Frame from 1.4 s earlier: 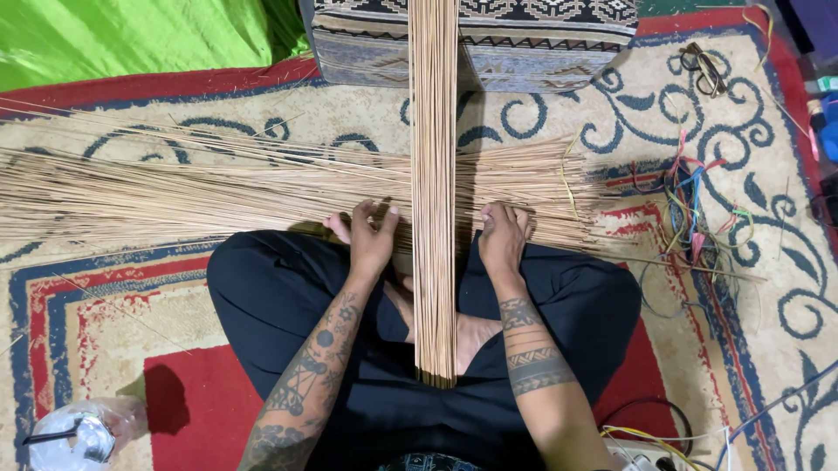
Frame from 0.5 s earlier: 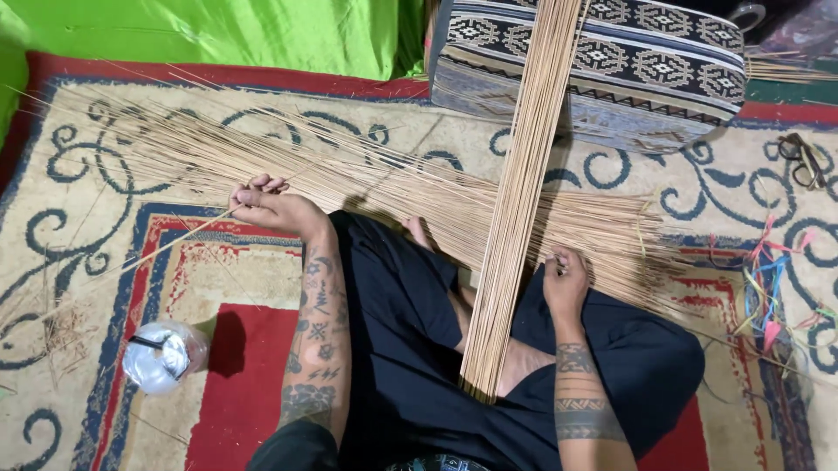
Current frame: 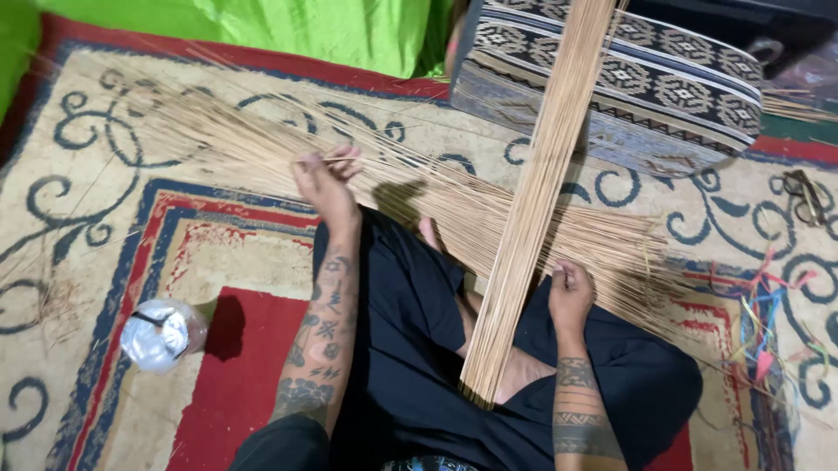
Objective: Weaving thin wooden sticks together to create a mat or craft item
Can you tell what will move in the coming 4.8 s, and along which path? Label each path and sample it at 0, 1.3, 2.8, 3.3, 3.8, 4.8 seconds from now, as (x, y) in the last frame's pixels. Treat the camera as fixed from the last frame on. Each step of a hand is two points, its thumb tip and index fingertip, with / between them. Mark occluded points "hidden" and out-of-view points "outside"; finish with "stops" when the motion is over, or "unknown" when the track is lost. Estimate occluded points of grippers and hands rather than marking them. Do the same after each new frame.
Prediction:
thin wooden stick: (343, 158) (456, 211) (532, 334) (522, 308) (500, 291) (467, 248)
left hand: (303, 156)/(316, 156) (374, 158)/(384, 162) (457, 224)/(469, 230) (415, 182)/(420, 173) (423, 186)/(426, 175) (446, 201)/(458, 194)
right hand: (560, 266)/(560, 258) (637, 288)/(629, 297) (494, 267)/(471, 245) (441, 293)/(437, 283) (457, 240)/(455, 234) (461, 236)/(454, 235)

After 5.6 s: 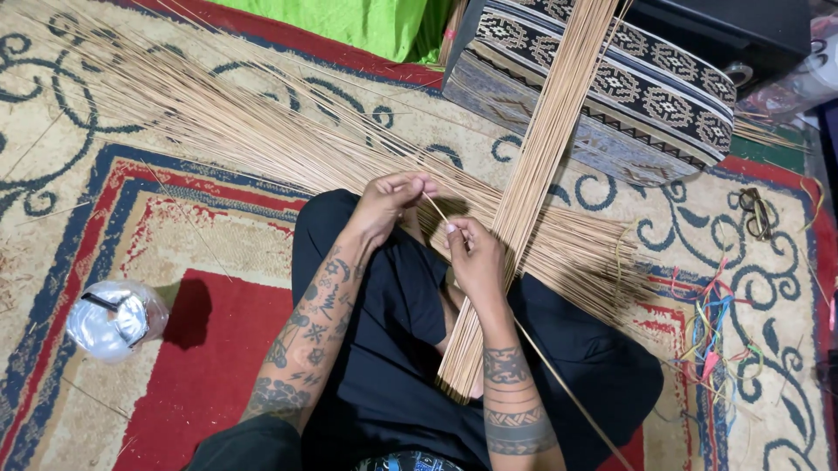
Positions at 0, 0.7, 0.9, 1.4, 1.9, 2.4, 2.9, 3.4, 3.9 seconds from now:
thin wooden stick: (439, 211) (437, 212) (427, 199) (421, 190) (407, 179) (386, 153) (364, 131) (625, 120) (565, 135)
left hand: (425, 181)/(430, 175) (441, 195)/(449, 195) (432, 186)/(442, 181) (419, 177)/(425, 172) (417, 174)/(416, 182) (445, 198)/(449, 193) (406, 166)/(407, 174) (412, 171)/(414, 166) (456, 234)/(455, 218)
right hand: (452, 228)/(445, 224) (457, 228)/(448, 227) (448, 232)/(446, 228) (456, 234)/(455, 228) (456, 231)/(451, 230) (458, 231)/(455, 229) (463, 236)/(465, 229) (543, 266)/(543, 262) (478, 285)/(476, 283)

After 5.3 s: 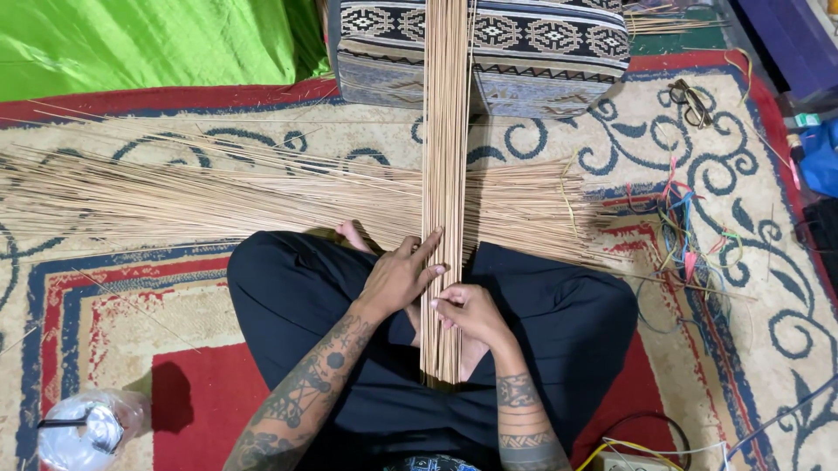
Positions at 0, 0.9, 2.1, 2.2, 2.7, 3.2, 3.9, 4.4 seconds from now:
left hand: (441, 270)/(438, 232) (447, 283)/(420, 223) (454, 250)/(449, 217) (447, 243)/(453, 217) (447, 244)/(447, 217) (463, 260)/(464, 225) (466, 272)/(463, 233) (464, 284)/(464, 245)
right hand: (436, 306)/(435, 305) (437, 328)/(447, 334) (460, 257)/(458, 234) (461, 258)/(458, 235) (457, 249)/(456, 234) (466, 250)/(469, 230) (466, 266)/(458, 257) (444, 196)/(438, 170)

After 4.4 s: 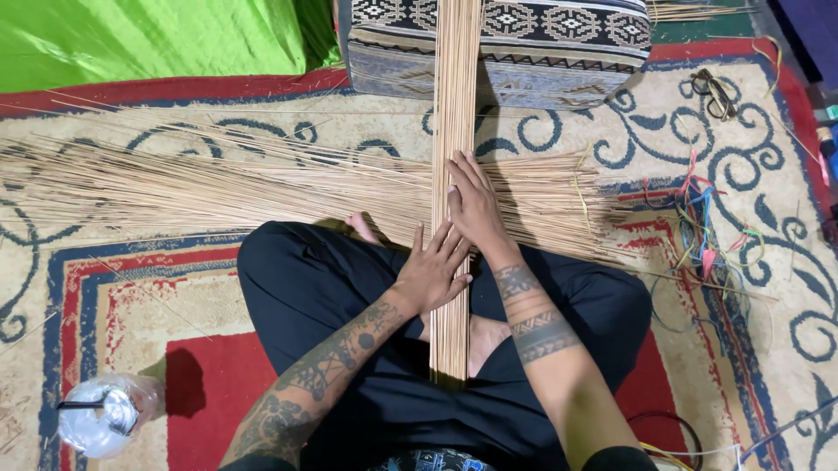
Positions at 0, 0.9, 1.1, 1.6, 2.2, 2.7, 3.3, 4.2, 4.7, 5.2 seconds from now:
thin wooden stick: hidden hidden hidden hidden hidden hidden hidden hidden (593, 225) (696, 185)
left hand: (471, 278)/(472, 238) (467, 219)/(451, 181) (493, 190)/(499, 151) (487, 222)/(488, 191) (486, 294)/(482, 263) (486, 309)/(483, 264) (477, 333)/(478, 286) (418, 226)/(405, 195) (393, 207)/(372, 187) (410, 221)/(398, 198)
right hand: (453, 188)/(446, 162) (426, 255)/(431, 214) (422, 265)/(435, 230) (467, 190)/(470, 163) (417, 159)/(440, 120) (414, 171)/(439, 136) (413, 175)/(438, 141) (483, 232)/(486, 226) (742, 230)/(740, 227) (691, 187)/(706, 167)

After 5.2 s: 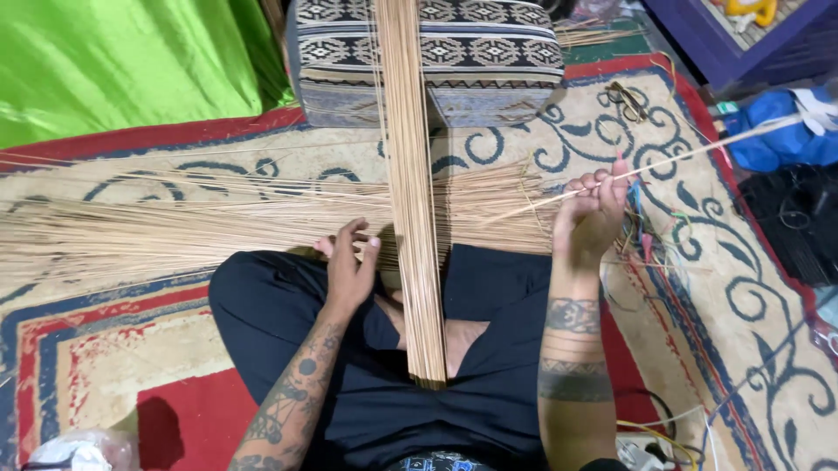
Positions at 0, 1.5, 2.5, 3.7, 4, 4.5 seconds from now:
thin wooden stick: (615, 178) (443, 224) (474, 254) (374, 248) (358, 242) (433, 243)
left hand: (375, 240)/(361, 221) (420, 217)/(414, 214) (383, 241)/(385, 229) (305, 240)/(311, 240) (388, 235)/(398, 229) (260, 248)/(267, 237)
right hand: (611, 180)/(620, 162) (491, 224)/(480, 215) (458, 243)/(442, 239) (501, 241)/(478, 239) (481, 241)/(468, 241) (526, 242)/(525, 232)

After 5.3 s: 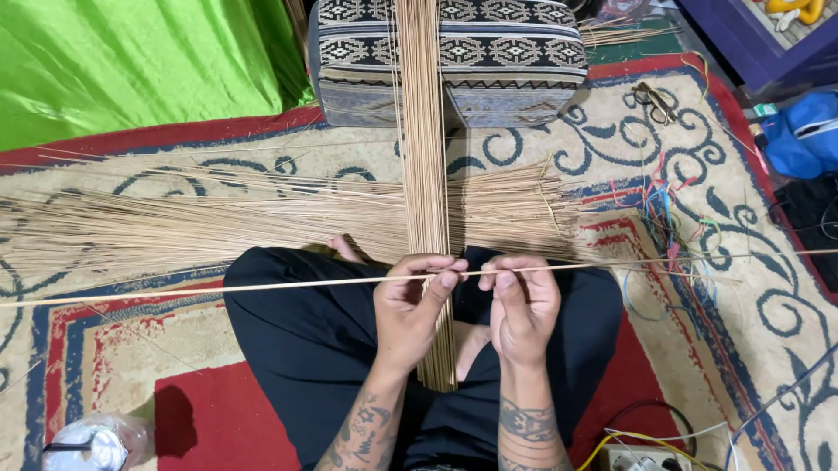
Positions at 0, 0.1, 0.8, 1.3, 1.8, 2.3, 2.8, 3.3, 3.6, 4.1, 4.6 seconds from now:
thin wooden stick: (452, 273) (458, 282) (453, 281) (453, 284) (464, 246) (522, 248) (601, 242) (445, 175) (441, 197) (443, 186) hidden
left hand: (456, 274)/(451, 262) (462, 283)/(457, 274) (452, 283)/(453, 279) (455, 286)/(456, 280) (345, 242)/(351, 243) (387, 240)/(389, 242) (355, 244)/(348, 242) (374, 242)/(367, 235) (440, 262)/(433, 220) (451, 277)/(441, 214) (456, 279)/(449, 224)
right hand: (503, 273)/(503, 260) (505, 278)/(507, 267) (473, 281)/(491, 273) (472, 282)/(491, 278) (546, 247)/(555, 241) (496, 248)/(488, 239) (581, 242)/(588, 224) (452, 217)/(447, 208) (434, 249)/(436, 244) (435, 252)/(437, 245) (466, 231)/(465, 222)

